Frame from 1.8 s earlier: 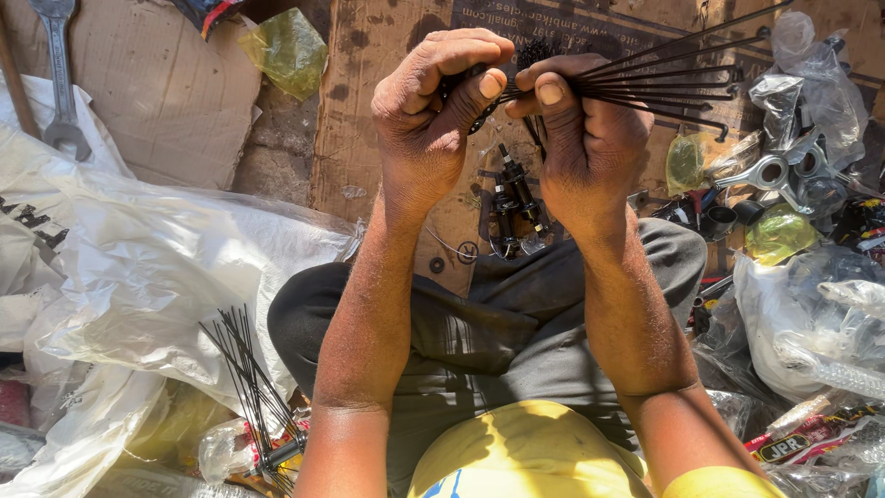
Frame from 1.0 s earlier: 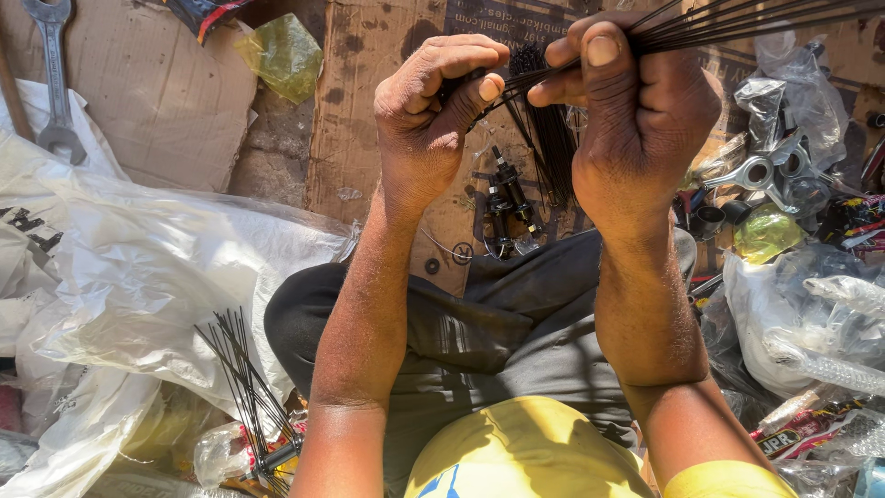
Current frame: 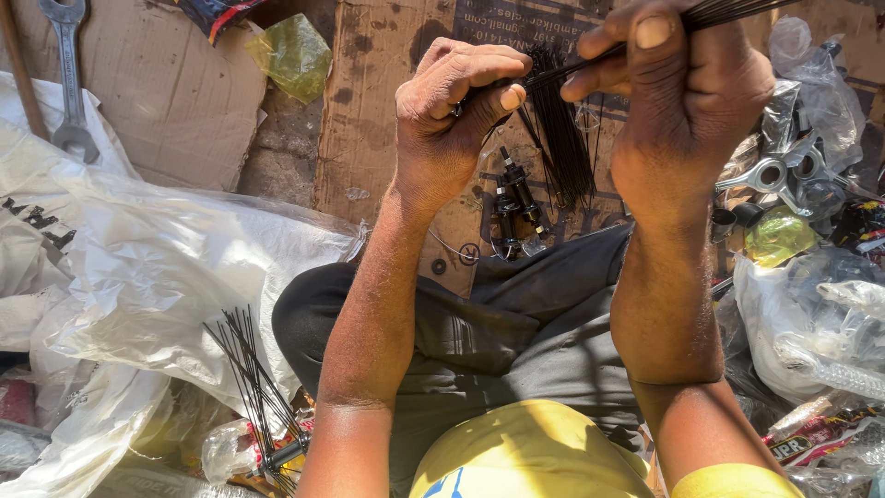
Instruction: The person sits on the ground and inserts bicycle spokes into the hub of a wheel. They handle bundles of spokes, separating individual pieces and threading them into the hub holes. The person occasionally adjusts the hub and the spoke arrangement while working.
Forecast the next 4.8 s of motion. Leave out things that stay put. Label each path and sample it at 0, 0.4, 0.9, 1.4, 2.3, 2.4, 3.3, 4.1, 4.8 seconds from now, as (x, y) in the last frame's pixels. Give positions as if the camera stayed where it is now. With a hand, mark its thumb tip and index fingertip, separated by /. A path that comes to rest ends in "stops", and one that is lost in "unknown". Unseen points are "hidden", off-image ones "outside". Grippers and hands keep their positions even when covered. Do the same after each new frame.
bundle of black spokes: (671, 25) (655, 26) (608, 38) (635, 25) (585, 54) (584, 53) (598, 52) hidden hidden
left hand: (525, 93)/(520, 74) (521, 91)/(518, 68) (511, 80)/(511, 59) (514, 85)/(511, 66) (514, 83)/(515, 62) (516, 83)/(514, 63) (521, 87)/(515, 61) (496, 65)/(497, 48) (502, 64)/(503, 42)
right hand: (663, 27)/(626, 27) (618, 21)/(594, 20) (658, 24)/(616, 6) (610, 22)/(584, 25) (636, 18)/(602, 14) (638, 17)/(601, 14) (662, 7)/(625, 3) (573, 5)/(567, 13) (623, 21)/(605, 17)

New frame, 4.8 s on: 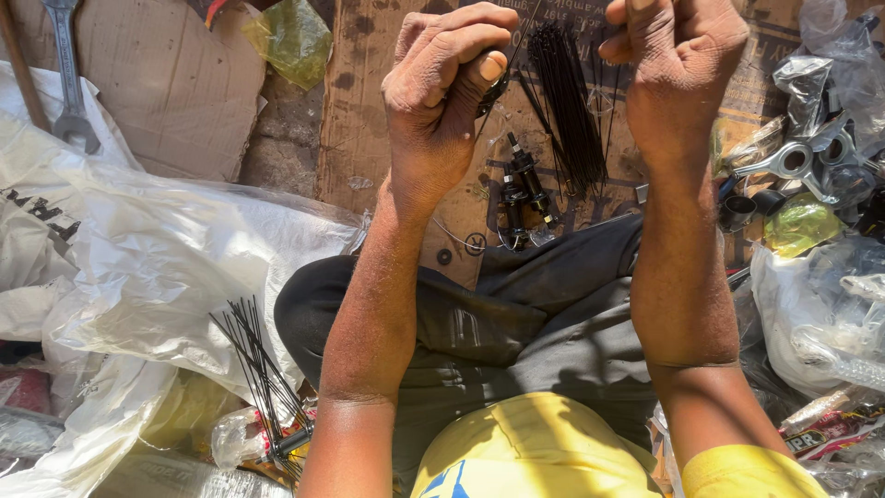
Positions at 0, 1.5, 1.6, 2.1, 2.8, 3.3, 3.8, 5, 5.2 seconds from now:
black bicycle hub: (487, 86) (501, 84) (497, 90) (495, 95) (499, 96) (497, 98) (498, 105) stops
small bunch of black spokes: hidden (546, 107) (549, 100) (708, 77) (616, 45) (616, 43) (552, 92) (552, 56) (619, 26)
crumpled clear plastic scrap: hidden hidden (559, 115) (745, 96) (687, 37) (709, 32) (563, 56) (560, 36) (570, 30)
left hand: (507, 57)/(508, 34) (512, 53)/(513, 33) (517, 57)/(514, 35) (525, 65)/(520, 43) (529, 66)/(523, 46) (525, 68)/(518, 49) (527, 76)/(524, 51) stops
right hand: (638, 10)/(620, 4) (522, 111)/(537, 129) (543, 109)/(535, 112) (686, 84)/(652, 69) (630, 38)/(616, 20) (639, 32)/(621, 36) (546, 76)/(570, 100) (553, 52)/(588, 69) outside

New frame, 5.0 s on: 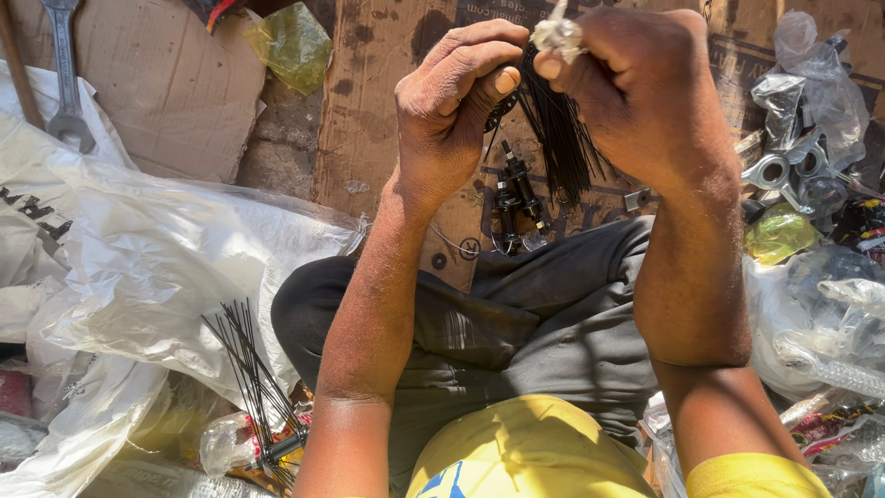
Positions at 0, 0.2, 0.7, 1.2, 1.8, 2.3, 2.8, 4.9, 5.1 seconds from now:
black bicycle hub: (496, 102) (498, 100) (498, 100) (506, 96) (493, 109) (485, 111) (489, 112) (552, 177) (579, 156)
bundle of black spokes: hidden hidden hidden hidden hidden hidden hidden (553, 108) (624, 32)
small bunch of black spokes: (548, 55) (613, 25) (543, 53) hidden hidden hidden hidden hidden hidden
crumpled clear plastic scrap: (556, 36) (565, 30) (596, 12) (547, 70) (525, 102) (516, 98) (524, 104) hidden hidden
left hand: (516, 72)/(522, 49) (518, 72)/(523, 48) (520, 68)/(524, 44) (524, 70)/(527, 45) (512, 76)/(513, 52) (503, 72)/(501, 49) (503, 97)/(498, 52) (524, 17)/outside (550, 160)/(545, 42)
right hand: (548, 51)/(582, 69) outside (552, 32)/(539, 32) (480, 174)/(538, 26) (451, 160)/(485, 53) (455, 155)/(464, 105) (485, 162)/(479, 133) (588, 100)/(535, 81) (621, 55)/(577, 36)

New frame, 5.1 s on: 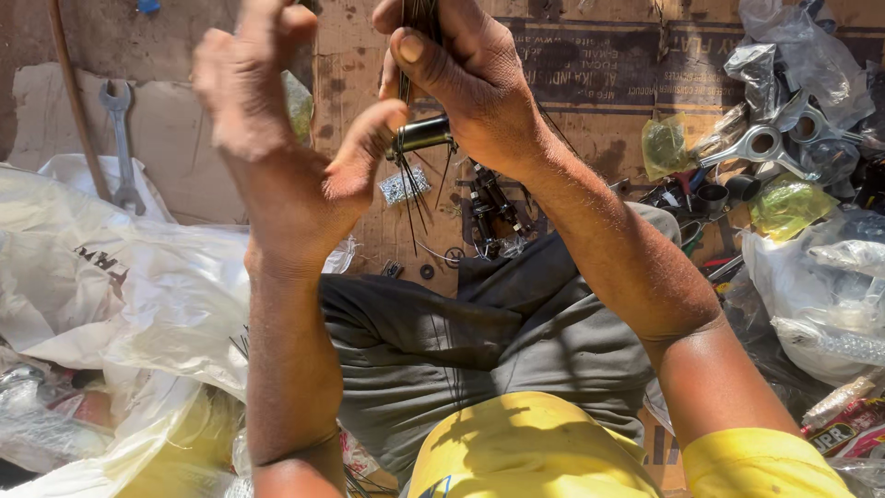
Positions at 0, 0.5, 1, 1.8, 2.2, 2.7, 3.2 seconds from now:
black bicycle hub: (422, 134) (398, 100) (379, 71) (370, 79) (365, 95) (353, 83) (329, 94)
bundle of black spokes: (419, 28) (292, 21) (216, 37) (245, 29) (264, 23) (192, 54) (166, 40)
left hand: (417, 145)/(338, 49) (390, 75)/(394, 75) (278, 35)/(306, 58) (277, 38)/(317, 57) (302, 55)/(337, 47) (270, 71)/(304, 66) (222, 56)/(248, 66)
right hand: (410, 46)/(393, 39) (337, 75)/(332, 11) (527, 80)/(554, 58) (376, 207)/(356, 169) (344, 25)/outside (422, 136)/(413, 10) (371, 154)/(358, 106)

